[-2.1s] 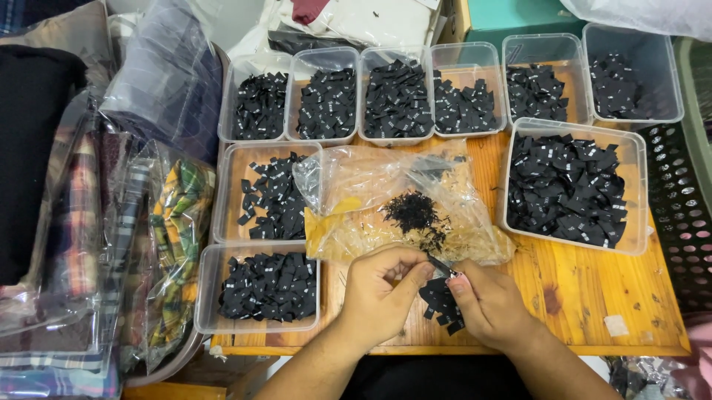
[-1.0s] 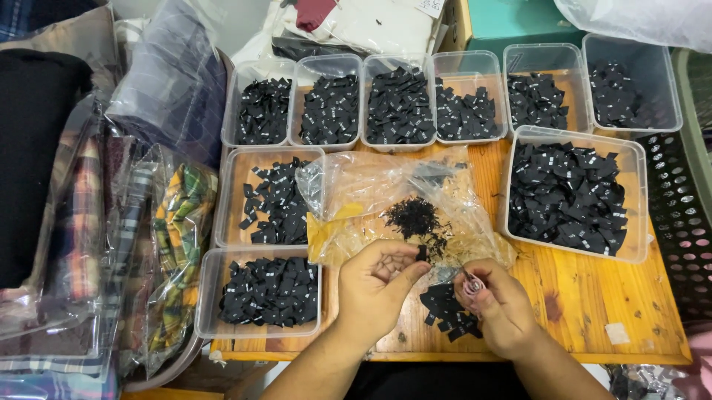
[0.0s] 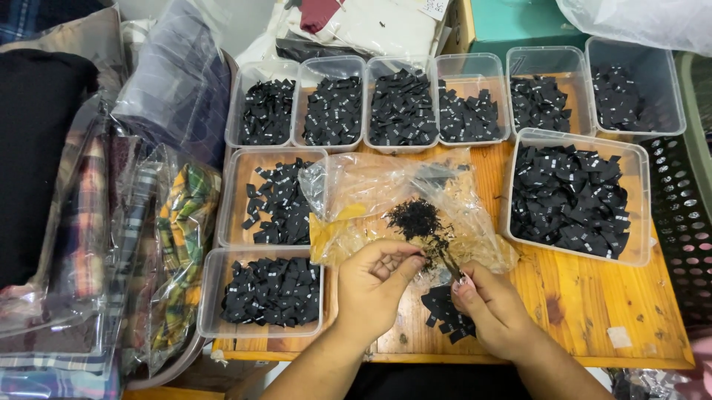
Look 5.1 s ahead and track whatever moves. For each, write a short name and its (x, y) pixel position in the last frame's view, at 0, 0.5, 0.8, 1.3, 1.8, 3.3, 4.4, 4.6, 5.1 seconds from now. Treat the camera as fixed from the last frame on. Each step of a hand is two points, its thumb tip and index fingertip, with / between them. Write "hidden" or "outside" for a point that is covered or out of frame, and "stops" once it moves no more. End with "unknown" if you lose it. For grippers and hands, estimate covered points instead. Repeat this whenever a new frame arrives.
left hand: (422, 263)/(418, 250) (422, 263)/(423, 250) (424, 263)/(425, 257) (421, 265)/(422, 261) (425, 267)/(425, 265) stops

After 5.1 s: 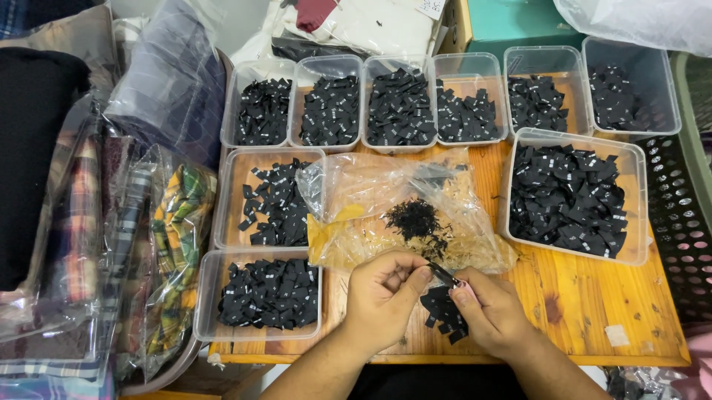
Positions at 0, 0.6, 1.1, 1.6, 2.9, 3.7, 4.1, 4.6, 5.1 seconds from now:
pink-handled thread snips: (456, 283) (456, 283) (455, 283) (455, 284) (468, 274) (475, 275) (476, 277) (477, 272) (482, 273)
left hand: (429, 271)/(429, 267) (434, 274)/(433, 272) (434, 276)/(433, 274) (433, 277)/(432, 281) (415, 266)/(423, 250) (406, 269)/(421, 257) (315, 237)/(319, 240) (245, 141)/(254, 135) (244, 135)/(247, 117)
right hand: (457, 289)/(452, 294) (456, 290)/(453, 295) (454, 290)/(453, 297) (452, 291)/(448, 294) (470, 279)/(463, 296) (479, 278)/(466, 294) (477, 278)/(472, 299) (478, 271)/(466, 291) (484, 270)/(472, 289)

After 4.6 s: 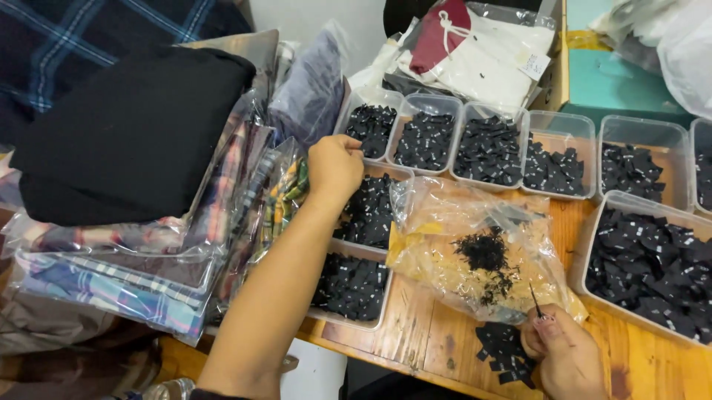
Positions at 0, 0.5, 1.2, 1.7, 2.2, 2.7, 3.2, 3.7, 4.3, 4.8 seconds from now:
pink-handled thread snips: (542, 317) (547, 318) (559, 318) (559, 319) (562, 321) (546, 319) (545, 324) (540, 321) (521, 319) (517, 320)
small black fabric label: hidden hidden hidden (487, 343) (504, 333) (494, 319) (514, 327) (513, 324) (509, 298) (507, 296)
left hand: (354, 150)/(360, 147) (363, 143)/(367, 131) (492, 355)/(496, 345) (496, 358)/(484, 344) (501, 338)/(500, 334) (493, 332)/(493, 313) (513, 330)/(520, 318) (511, 326)/(511, 320) (505, 298)/(508, 297) (503, 300)/(505, 298)
right hand: (544, 315)/(526, 333) (551, 315)/(533, 332) (563, 323)/(539, 329) (565, 325)/(540, 329) (568, 325)/(544, 331) (535, 327)/(525, 327) (522, 330)/(522, 330) (521, 328)/(518, 323) (525, 324)/(510, 334) (519, 327)/(508, 332)

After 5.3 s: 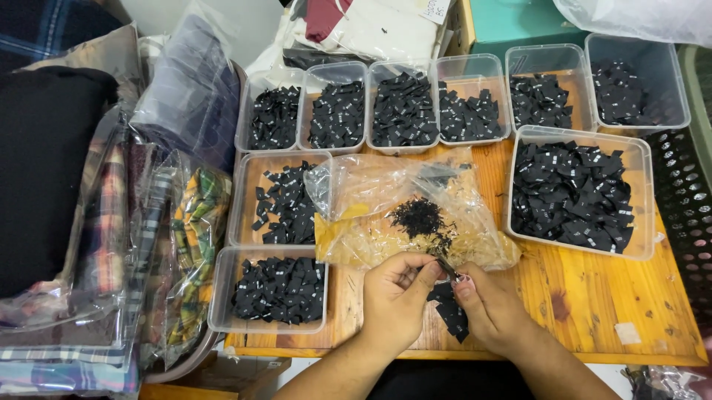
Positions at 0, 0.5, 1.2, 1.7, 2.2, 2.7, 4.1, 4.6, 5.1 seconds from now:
pink-handled thread snips: (458, 278) (460, 276) (458, 281) (456, 281) (459, 277) (488, 276) (489, 274) (494, 273) (467, 277)
small black fabric label: (441, 261) (439, 262) (437, 264) (438, 264) (440, 261) (448, 274) (454, 278) (459, 278) (436, 262)
left hand: (438, 266)/(439, 265) (437, 266)/(439, 264) (437, 269)/(438, 265) (439, 269)/(439, 267) (438, 268)/(440, 264) (451, 282)/(450, 262) (449, 288)/(446, 246) (459, 290)/(461, 270) (432, 269)/(438, 263)
right hand: (461, 286)/(455, 291) (465, 280)/(460, 296) (460, 287)/(452, 287) (459, 289)/(450, 284) (463, 284)/(461, 295) (471, 284)/(465, 265) (466, 282)/(462, 277) (466, 278)/(464, 280) (471, 283)/(457, 294)

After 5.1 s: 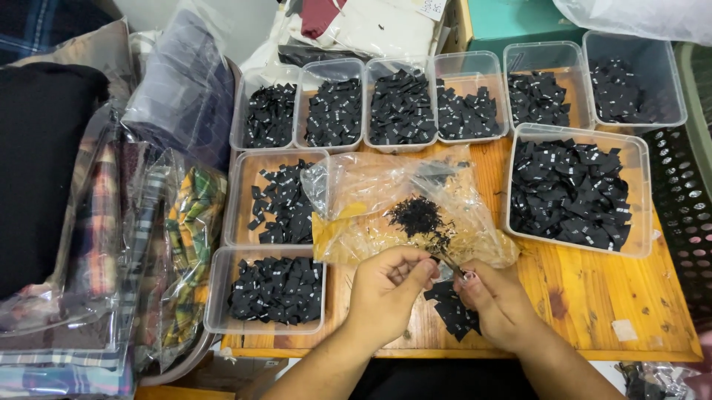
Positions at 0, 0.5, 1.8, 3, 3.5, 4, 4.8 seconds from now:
pink-handled thread snips: (465, 274) (460, 280) (464, 276) (468, 271) (488, 265) (485, 266) (701, 96)
small black fabric label: (435, 260) (434, 265) (435, 264) (435, 261) (438, 270) (452, 274) hidden
left hand: (431, 267)/(437, 261) (433, 271)/(435, 270) (433, 269)/(433, 271) (434, 271)/(435, 260) (427, 277)/(440, 262) (450, 284)/(453, 277) (419, 265)/(425, 255)
right hand: (470, 280)/(456, 292) (459, 289)/(453, 285) (463, 282)/(461, 287) (472, 277)/(462, 290) (468, 275)/(462, 260) (461, 273)/(459, 272) (666, 103)/(658, 122)

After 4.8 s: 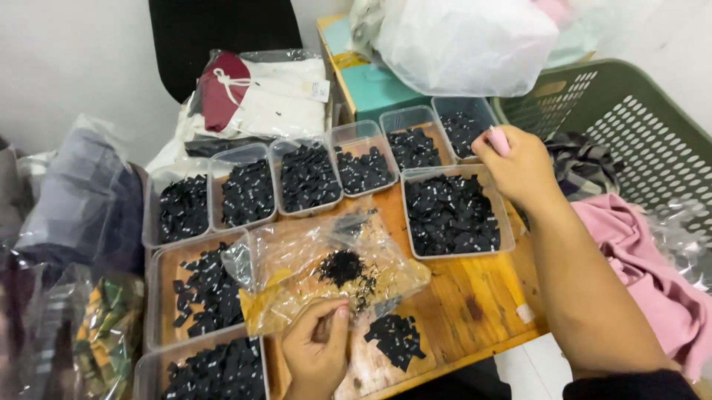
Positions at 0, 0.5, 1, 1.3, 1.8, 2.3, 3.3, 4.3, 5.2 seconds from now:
pink-handled thread snips: (496, 137) (490, 132) (470, 249) (419, 307) (416, 301) (420, 303) (407, 318) (409, 286) (420, 280)
clear plastic bag with black trimmings: (328, 267) (328, 267) (328, 267) (328, 267) (328, 267) (328, 267) (328, 250) (322, 257) (324, 259)
left hand: (345, 310)/(347, 300) (346, 301)/(350, 293) (333, 309)/(339, 308) (347, 313)/(348, 315) (337, 307)/(338, 307) (365, 350)/(374, 332) (365, 350)/(375, 313) (328, 324)/(330, 317) (357, 321)/(355, 315)
right hand: (479, 144)/(481, 157) (481, 139)/(480, 138) (448, 258)/(445, 251) (415, 315)/(409, 303) (417, 319)/(415, 306) (417, 316)/(408, 308) (414, 325)/(386, 307) (407, 295)/(397, 273) (405, 289)/(417, 277)

